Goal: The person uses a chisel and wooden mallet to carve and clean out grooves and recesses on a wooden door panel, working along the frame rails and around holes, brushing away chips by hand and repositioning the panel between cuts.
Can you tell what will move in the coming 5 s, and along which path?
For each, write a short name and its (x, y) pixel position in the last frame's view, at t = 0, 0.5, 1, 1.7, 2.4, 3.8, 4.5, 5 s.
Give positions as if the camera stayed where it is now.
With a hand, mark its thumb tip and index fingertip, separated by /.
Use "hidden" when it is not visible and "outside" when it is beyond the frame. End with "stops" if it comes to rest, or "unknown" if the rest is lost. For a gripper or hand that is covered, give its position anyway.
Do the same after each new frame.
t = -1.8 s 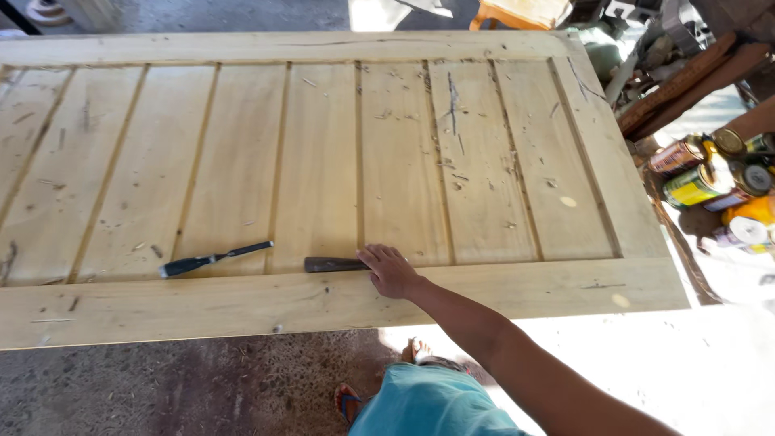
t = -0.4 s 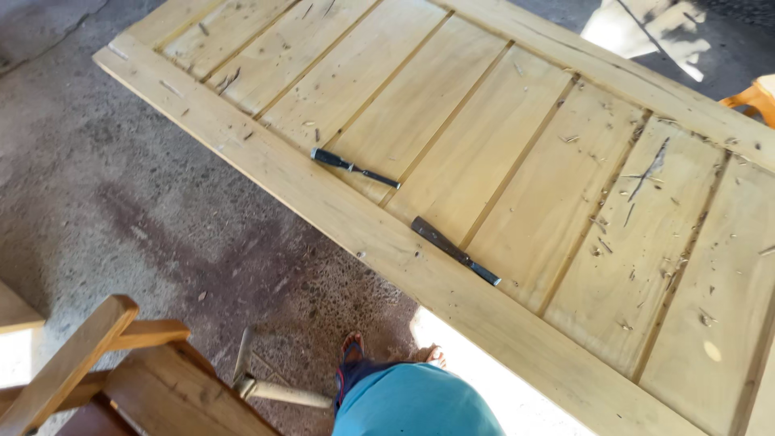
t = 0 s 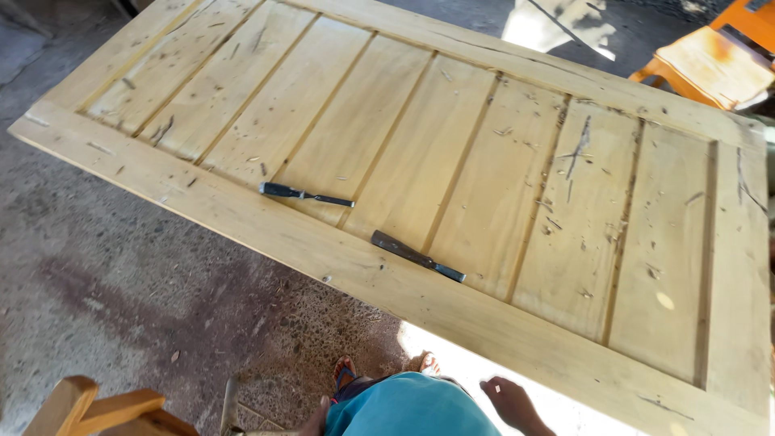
wide chisel with dark wooden handle: (418, 257) (418, 257) (412, 255) (488, 237) (486, 302) (376, 234) (398, 221) (405, 233)
left hand: (342, 380)/(341, 390) (374, 389)/(361, 373) (347, 325)/(348, 325) (366, 265)/(363, 260) (355, 279)/(351, 259) (329, 246)/(326, 239) (335, 247)/(333, 238) (339, 253)/(339, 244)
right hand: (477, 379)/(480, 386) (465, 383)/(466, 380) (443, 282)/(445, 275) (473, 251)/(474, 244) (477, 313)/(472, 300) (378, 227)/(367, 241) (387, 220)/(390, 219) (404, 229)/(401, 231)

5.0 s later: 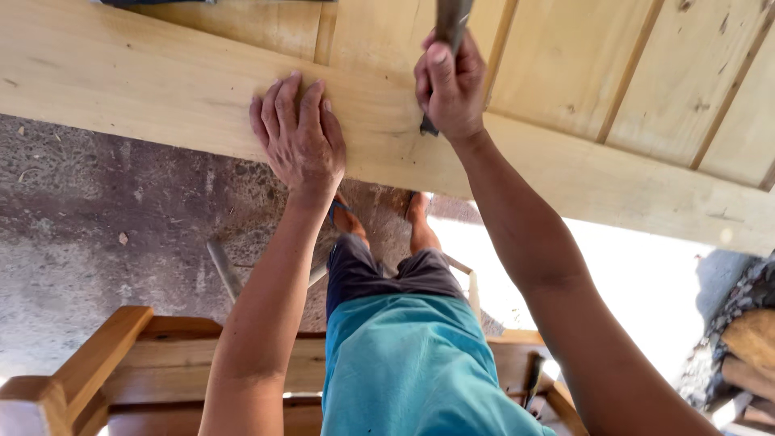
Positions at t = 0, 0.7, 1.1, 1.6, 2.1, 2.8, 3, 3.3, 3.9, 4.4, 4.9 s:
wide chisel with dark wooden handle: (446, 46) (553, 224) (522, 280) (598, 250) (570, 173) (567, 179) (587, 196) (597, 211) (602, 222) (621, 228) (627, 228)
left hand: (324, 102)/(317, 83) (373, 117)/(380, 72) (397, 263)/(393, 249) (486, 247)/(483, 234) (586, 186)/(576, 183) (576, 193)/(557, 183) (600, 201)/(584, 194) (608, 217)/(591, 214) (613, 222)/(596, 214) (632, 230)/(615, 212) (643, 228)/(619, 233)
right hand: (455, 43)/(436, 41) (531, 230)/(525, 228) (513, 291)/(518, 289) (591, 265)/(599, 250) (635, 266)/(648, 245) outside outside outside outside outside outside

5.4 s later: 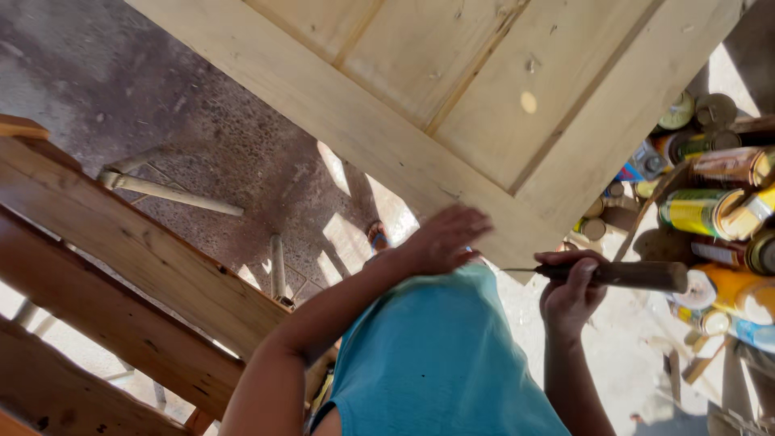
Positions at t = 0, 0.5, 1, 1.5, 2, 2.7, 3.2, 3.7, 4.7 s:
wide chisel with dark wooden handle: (599, 274) (571, 248) (542, 193) (407, 91) (400, 102) (392, 105) (395, 100) (386, 110) (368, 224)
left hand: (478, 259)/(490, 227) (287, 128)/(286, 125) (481, 223)/(474, 206) (429, 207)/(407, 204) (459, 227)/(435, 221) stops
right hand: (588, 260)/(571, 254) (550, 252)/(564, 240) (506, 201)/(504, 177) (414, 71)/(388, 74) (408, 77)/(384, 98) (397, 97)/(388, 106) (395, 58)/(377, 76) (386, 76)/(377, 98) (350, 210)/(381, 195)

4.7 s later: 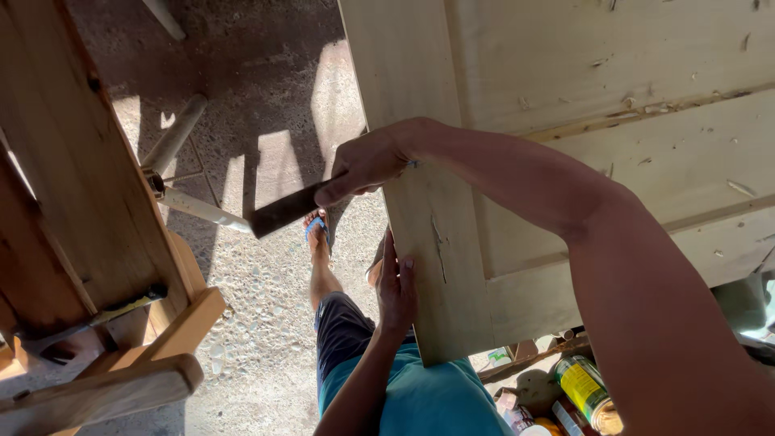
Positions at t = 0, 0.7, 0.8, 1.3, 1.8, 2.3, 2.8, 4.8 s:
wide chisel with dark wooden handle: (327, 194) (454, 93) (457, 100) (525, 177) (576, 315) (581, 257) (482, 163) (600, 291)
left hand: (406, 261)/(387, 232) (387, 155)/(381, 109) (388, 157)/(385, 109) (384, 161)/(385, 115) (380, 324)/(371, 319) (363, 231)/(372, 230) (385, 124)/(382, 131) (411, 162)/(396, 134)
right hand: (320, 164)/(365, 173) (468, 92)/(446, 88) (465, 92)/(448, 93) (526, 172)/(502, 163) (567, 322)/(558, 299) (572, 274)/(566, 243) (520, 148)/(476, 137) (560, 284)/(563, 266)

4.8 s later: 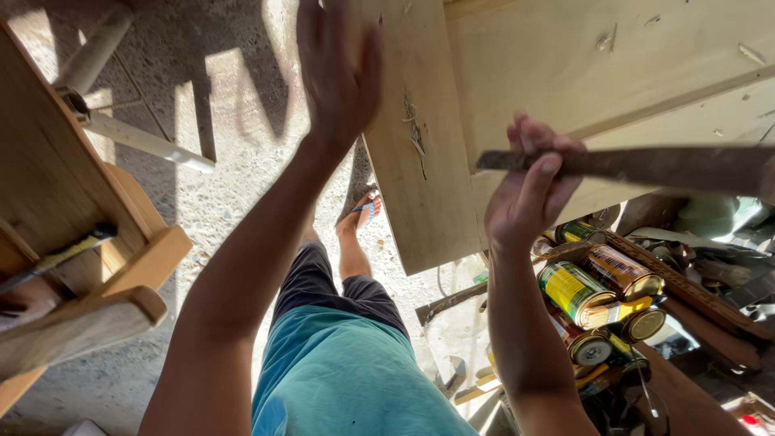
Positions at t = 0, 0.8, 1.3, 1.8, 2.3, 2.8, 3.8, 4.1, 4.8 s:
wide chisel with dark wooden handle: (599, 163) (440, 301) (444, 267) (438, 269) (433, 260) (430, 254) (434, 236) (435, 218) (423, 233)
left hand: (374, 29)/outside (445, 261)/(458, 253) (446, 250)/(460, 247) (443, 253)/(457, 245) (447, 253)/(456, 235) (432, 241)/(448, 229) (436, 223)/(450, 208) (440, 213)/(446, 196) (441, 239)/(439, 231)
right hand: (554, 162)/(557, 143) (440, 357)/(445, 309) (453, 314)/(456, 275) (448, 322)/(451, 280) (438, 309)/(443, 270) (438, 308)/(444, 269) (443, 281)/(446, 243) (439, 262)/(444, 224) (420, 290)/(436, 241)

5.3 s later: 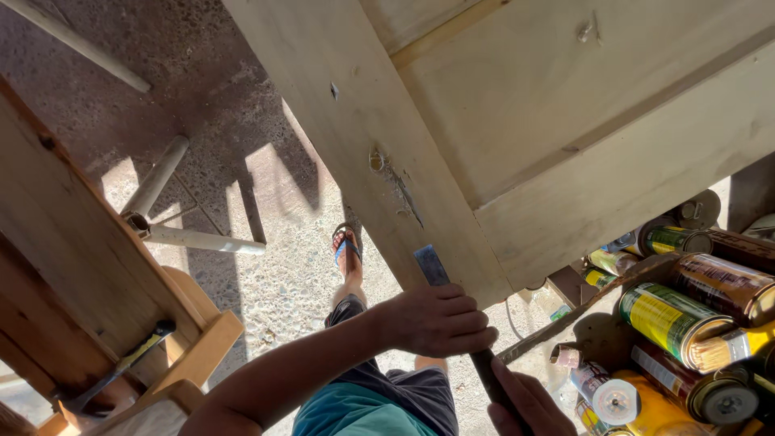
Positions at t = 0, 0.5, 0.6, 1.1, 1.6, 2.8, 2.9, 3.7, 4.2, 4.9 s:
wide chisel with dark wooden handle: (472, 342) (474, 316) (478, 311) (459, 287) (467, 285) (450, 257) (443, 250) (449, 245) (427, 221) (440, 260)
left hand: (476, 338)/(488, 329) (489, 310)/(482, 299) (484, 303)/(487, 288) (477, 279)/(463, 269) (479, 276)/(473, 265) (451, 252)/(458, 233) (447, 250)/(451, 227) (450, 235)/(452, 220) (448, 236)/(448, 216) (446, 258)/(459, 233)
right hand: (492, 403)/(500, 360) (495, 368)/(491, 327) (511, 366)/(503, 322) (491, 334)/(487, 296) (505, 341)/(498, 302) (479, 308)/(475, 269) (465, 297)/(461, 259) (470, 292)/(463, 254) (450, 281)/(460, 233) (452, 328)/(456, 271)

